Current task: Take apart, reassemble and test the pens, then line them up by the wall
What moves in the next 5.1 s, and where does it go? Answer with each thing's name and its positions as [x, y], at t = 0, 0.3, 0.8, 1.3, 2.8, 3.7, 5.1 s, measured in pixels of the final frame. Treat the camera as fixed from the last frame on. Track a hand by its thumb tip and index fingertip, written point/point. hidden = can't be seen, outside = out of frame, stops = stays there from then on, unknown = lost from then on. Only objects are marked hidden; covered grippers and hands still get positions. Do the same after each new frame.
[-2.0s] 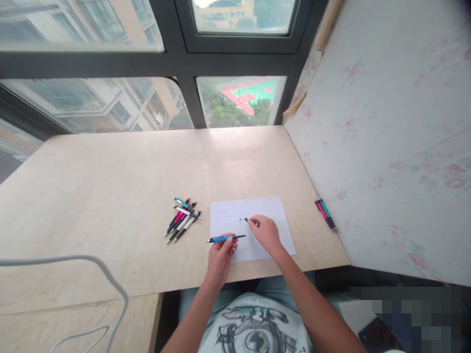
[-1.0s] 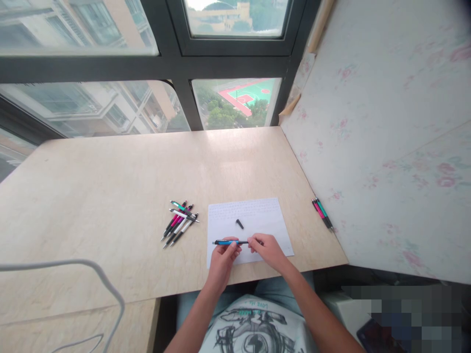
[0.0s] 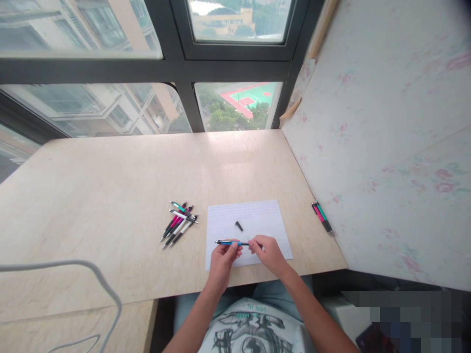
black pen tip section: [247, 244] [244, 247] [245, 243] [247, 242] [249, 242] [262, 237] [241, 226]
right hand: [250, 240]/[250, 253] [247, 247]/[247, 260] [250, 239]/[249, 252] [251, 238]/[251, 249] [252, 244]/[248, 243] [265, 239]/[261, 239] [246, 226]/[245, 229]

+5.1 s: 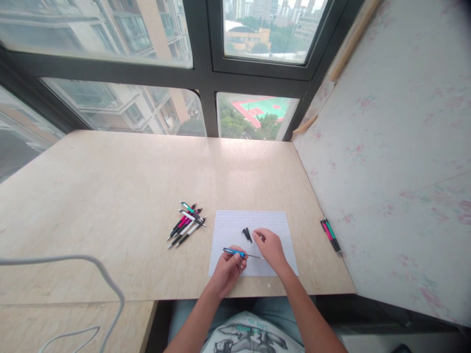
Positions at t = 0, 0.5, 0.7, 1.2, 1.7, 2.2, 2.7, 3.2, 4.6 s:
thin pen ink refill: [252, 256] [258, 253] [260, 253] [263, 255] [260, 255] [255, 251] [255, 250] [261, 251] [258, 235]
left hand: [240, 254]/[241, 253] [248, 251]/[248, 249] [248, 251]/[247, 249] [249, 253]/[249, 251] [247, 252]/[245, 249] [243, 251]/[242, 247] [242, 249]/[240, 247] [244, 249]/[242, 247] [248, 247]/[245, 246]
right hand: [255, 234]/[252, 237] [266, 257]/[262, 259] [270, 257]/[266, 260] [277, 260]/[275, 264] [271, 259]/[269, 262] [259, 237]/[257, 237] [265, 239]/[260, 242] [270, 255]/[265, 257] [260, 244]/[258, 244]

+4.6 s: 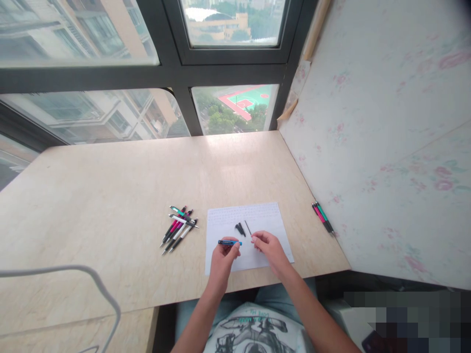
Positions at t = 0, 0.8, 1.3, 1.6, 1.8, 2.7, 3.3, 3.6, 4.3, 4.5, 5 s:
blue pen barrel: [230, 242] [235, 246] [259, 227] [257, 228] [256, 228] [257, 229] [255, 226] [234, 241] stops
left hand: [239, 243]/[237, 242] [245, 247]/[243, 248] [242, 248]/[241, 248] [239, 248]/[239, 250] [238, 248]/[241, 252] [244, 252]/[247, 257] [233, 240]/[236, 242] [238, 244]/[242, 241] [235, 244]/[237, 242] [236, 245]/[237, 244] [234, 241]/[235, 243]
right hand: [253, 238]/[252, 238] [248, 252]/[244, 252] [266, 235]/[265, 235] [263, 237]/[264, 236] [258, 244]/[263, 258] [262, 239]/[262, 250] [263, 234]/[262, 236] [247, 246]/[245, 252] [255, 236]/[250, 235] [257, 233]/[252, 235] [248, 245]/[245, 245]

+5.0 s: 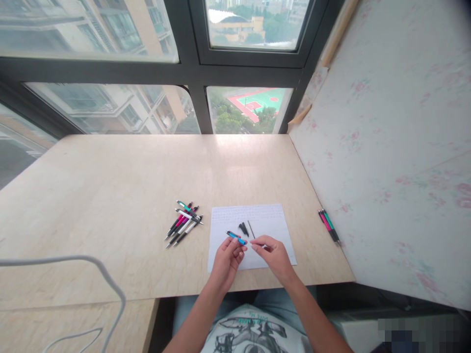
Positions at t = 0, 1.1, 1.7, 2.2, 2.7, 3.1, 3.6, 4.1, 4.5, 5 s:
blue pen barrel: [237, 238] [232, 238] [233, 238] [224, 234] [219, 235] [230, 241] [230, 241] [223, 240] stops
thin pen ink refill: [252, 230] [252, 232] [253, 230] [252, 233] [247, 242] [249, 245] [247, 243] [239, 240] [239, 241] [241, 238]
left hand: [239, 240]/[239, 242] [233, 240]/[234, 240] [232, 238]/[233, 238] [226, 236]/[226, 236] [223, 238]/[222, 236] [236, 243]/[235, 242] [234, 243]/[233, 242] [226, 241]/[226, 240] stops
right hand: [253, 246]/[249, 245] [258, 243]/[257, 243] [259, 239]/[259, 243] [259, 244]/[257, 245] [261, 247]/[256, 247] [259, 246]/[254, 243] [263, 236]/[254, 236] [252, 234]/[246, 227] [252, 232]/[248, 229] [258, 238]/[258, 239]

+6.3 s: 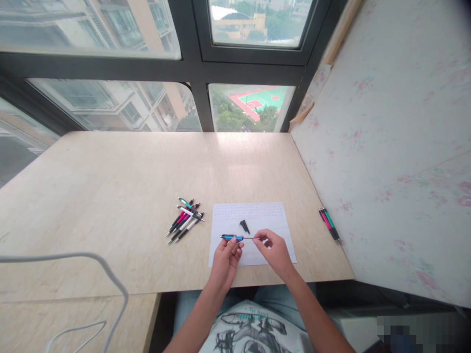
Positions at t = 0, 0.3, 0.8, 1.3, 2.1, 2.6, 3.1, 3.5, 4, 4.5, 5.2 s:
blue pen barrel: [233, 237] [231, 238] [228, 238] [220, 236] [225, 234] [231, 236] [237, 239] stops
black pen tip section: [247, 227] [247, 227] [247, 227] [247, 227] [261, 234] [260, 238] [255, 241] stops
thin pen ink refill: [249, 238] [246, 238] [243, 238] [237, 235] [243, 234] [247, 238] hidden hidden hidden hidden hidden
left hand: [237, 239]/[235, 238] [236, 239]/[234, 238] [232, 239]/[232, 238] [224, 237]/[224, 235] [229, 235]/[228, 234] [236, 237]/[234, 236] [244, 241]/[242, 239] stops
right hand: [256, 240]/[255, 241] [254, 240]/[253, 241] [250, 239]/[248, 240] [250, 235]/[252, 231] [270, 237]/[266, 236] [267, 238]/[264, 237] [261, 240]/[259, 244] stops

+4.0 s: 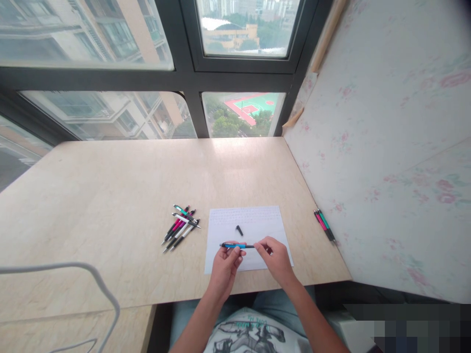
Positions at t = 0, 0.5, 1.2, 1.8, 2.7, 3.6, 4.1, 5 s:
blue pen barrel: [233, 245] [232, 244] [231, 245] [232, 246] [243, 241] [246, 244] [223, 242] [226, 245]
black pen grip sleeve: [239, 230] [239, 230] [239, 230] [239, 230] [239, 230] [239, 230] [241, 231] [245, 245]
black pen tip section: [250, 246] [250, 245] [249, 246] [251, 247] [242, 265] [246, 268] [238, 254] [241, 245]
left hand: [241, 249]/[238, 245] [239, 247]/[237, 244] [239, 247]/[237, 244] [239, 248]/[237, 244] [246, 250]/[242, 250] [252, 257]/[251, 256] [230, 246]/[229, 243] [234, 246]/[233, 244]
right hand: [257, 244]/[258, 252] [256, 245]/[255, 249] [255, 244]/[255, 253] [257, 242]/[258, 258] [251, 245]/[247, 243] [246, 243]/[244, 228] [244, 235]/[242, 233] [246, 247]/[246, 246]

